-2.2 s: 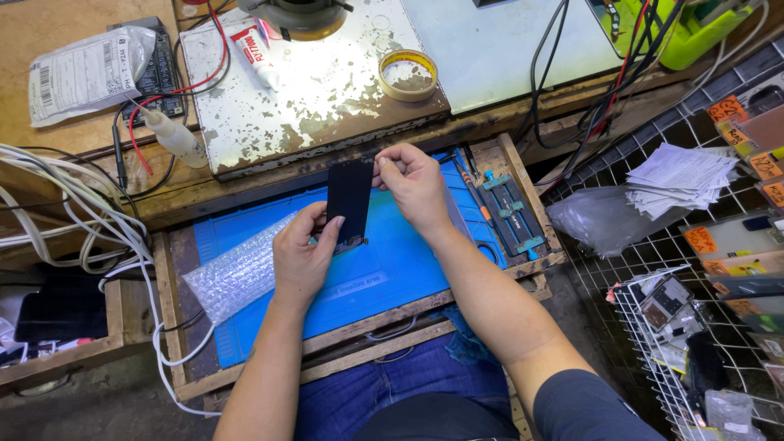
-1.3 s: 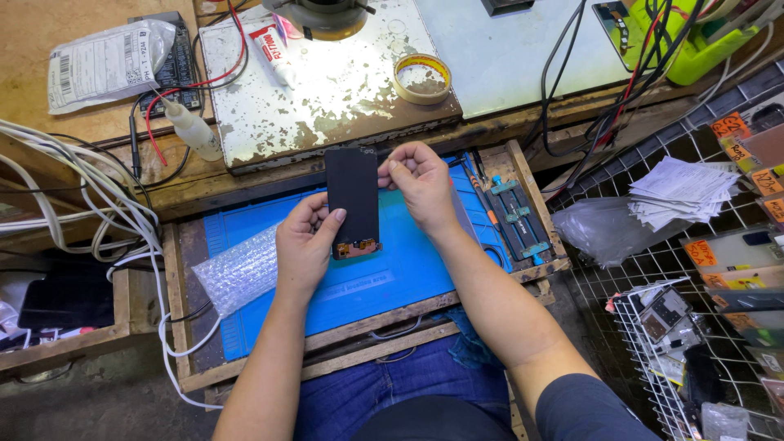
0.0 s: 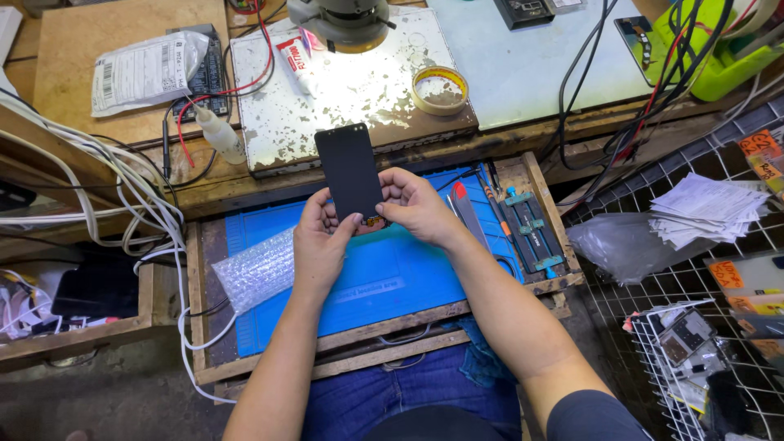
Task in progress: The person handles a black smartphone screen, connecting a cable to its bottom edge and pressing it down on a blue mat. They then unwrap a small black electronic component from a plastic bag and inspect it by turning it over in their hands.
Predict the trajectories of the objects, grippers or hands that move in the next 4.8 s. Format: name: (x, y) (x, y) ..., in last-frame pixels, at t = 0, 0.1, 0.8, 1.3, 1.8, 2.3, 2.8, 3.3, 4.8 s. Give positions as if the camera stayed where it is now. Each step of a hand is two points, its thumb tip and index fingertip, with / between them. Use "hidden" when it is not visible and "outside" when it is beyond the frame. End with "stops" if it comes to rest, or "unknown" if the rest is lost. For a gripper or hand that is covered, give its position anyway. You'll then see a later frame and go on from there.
black smartphone screen with orange flex connector: (350, 175) (351, 176) (340, 176) (337, 169) (342, 167) (357, 167) (356, 172) (355, 176) (369, 229)
left hand: (357, 217)/(344, 192) (350, 212)/(344, 195) (333, 206)/(331, 193) (349, 210)/(327, 179) (332, 205)/(329, 177) (349, 211)/(337, 174) (350, 212)/(342, 184) (333, 206)/(341, 193) (353, 211)/(352, 200)

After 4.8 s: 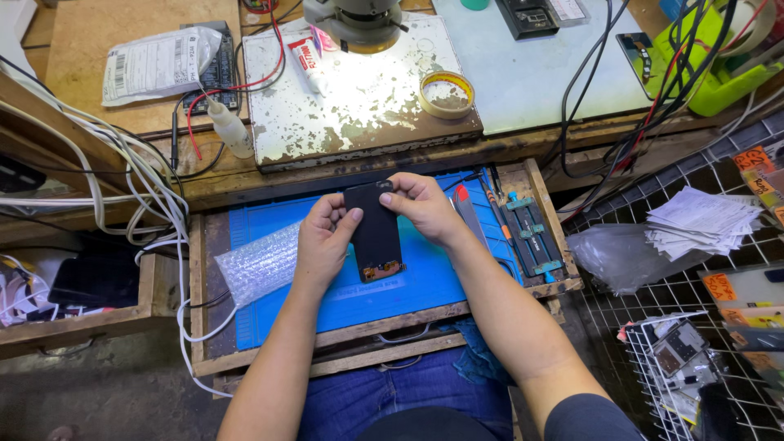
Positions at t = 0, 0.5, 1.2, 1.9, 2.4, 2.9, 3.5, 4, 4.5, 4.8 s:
right hand: (384, 198)/(380, 195) (386, 191)/(384, 193) (409, 170)/(404, 165) (420, 160)/(414, 172) (404, 174)/(409, 159) (405, 173)/(410, 161) (404, 176)/(409, 166) (400, 173)/(404, 160) (392, 180)/(397, 169) (393, 178)/(397, 166)

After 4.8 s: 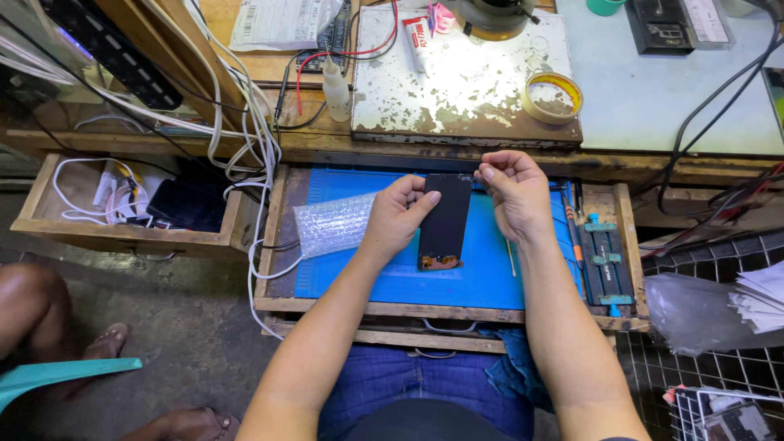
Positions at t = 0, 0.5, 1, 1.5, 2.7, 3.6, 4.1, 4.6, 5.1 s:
black smartphone screen with orange flex connector: (445, 222) (419, 233) (403, 232) (394, 226) stops
left hand: (436, 196)/(437, 192) (421, 198)/(420, 199) (407, 211)/(386, 201) (298, 372)/(318, 330) (10, 341)/(97, 280) (172, 252)/(221, 231) (167, 236)/(53, 264) outside (399, 196)/(384, 172)
right hand: (488, 169)/(495, 157) (484, 173)/(490, 163) (479, 171)/(481, 162) (469, 169)/(469, 166) (464, 172)/(463, 168) (462, 172)/(459, 170) (456, 171)/(453, 167) (458, 166)/(455, 164) (464, 162)/(461, 162)

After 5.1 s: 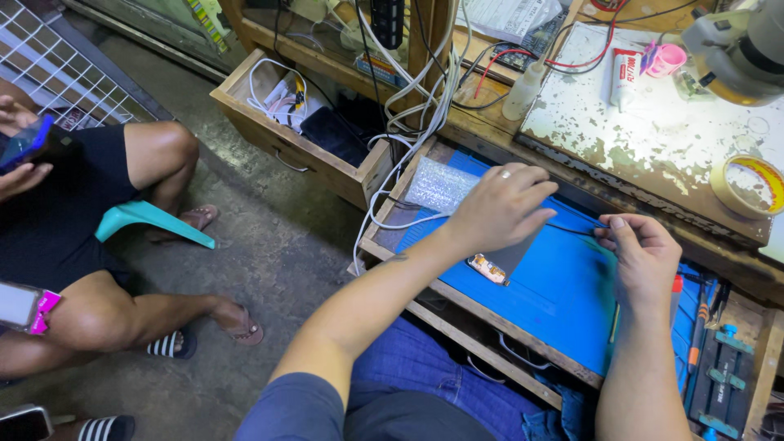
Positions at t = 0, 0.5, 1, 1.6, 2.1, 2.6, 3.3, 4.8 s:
black smartphone screen with orange flex connector: (508, 243) (508, 243) (508, 243) (508, 243) (508, 243) (508, 243) (508, 243) (495, 207)
clear bubble wrap pouch: (454, 192) (454, 192) (454, 192) (454, 192) (454, 192) (454, 192) (454, 192) (485, 207)
left hand: (554, 215)/(552, 186) (547, 207)/(539, 184) (544, 205)/(532, 179) (542, 203)/(531, 177) (541, 203)/(529, 177) (529, 197)/(530, 180) (558, 231)/(544, 185) (499, 226)/(521, 170)
right hand: (616, 218)/(612, 216) (615, 217)/(611, 216) (613, 217)/(610, 215) (610, 219)/(609, 217) (609, 220)/(609, 217) (607, 223)/(609, 217) (611, 238)/(612, 232) (593, 235)/(594, 229)

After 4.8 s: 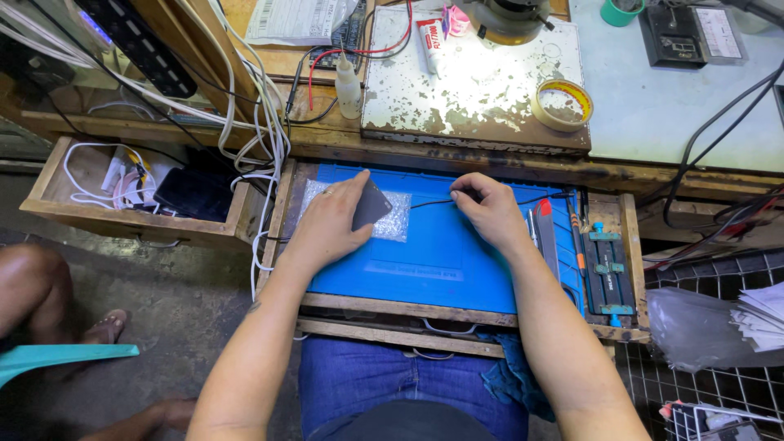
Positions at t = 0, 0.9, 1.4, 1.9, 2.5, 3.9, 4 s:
black smartphone screen with orange flex connector: (358, 211) (338, 216) stops
left hand: (371, 226)/(364, 167) (212, 207)/(107, 171) (361, 234)/(336, 185) (361, 238)/(334, 193) (392, 222)/(377, 182) (435, 212)/(419, 191) (442, 216)/(424, 183)

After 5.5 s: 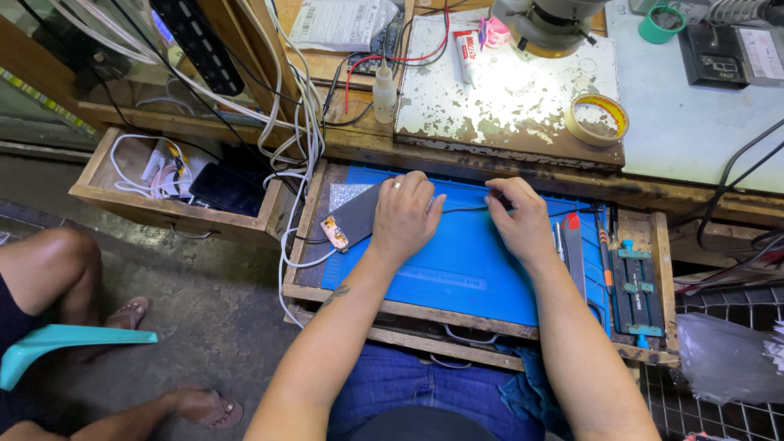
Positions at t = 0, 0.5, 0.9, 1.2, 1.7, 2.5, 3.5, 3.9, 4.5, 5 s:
left hand: (442, 200)/(430, 196) (443, 199)/(426, 171) (439, 199)/(422, 167) (437, 199)/(419, 158) (434, 198)/(417, 157) (432, 195)/(422, 162) (435, 202)/(419, 155) stops
right hand: (488, 197)/(490, 184) (489, 198)/(491, 184) (489, 200)/(492, 183) (494, 197)/(505, 166) (499, 194)/(521, 155) (497, 192)/(505, 181) (509, 194)/(540, 160) (520, 191)/(556, 160) stops

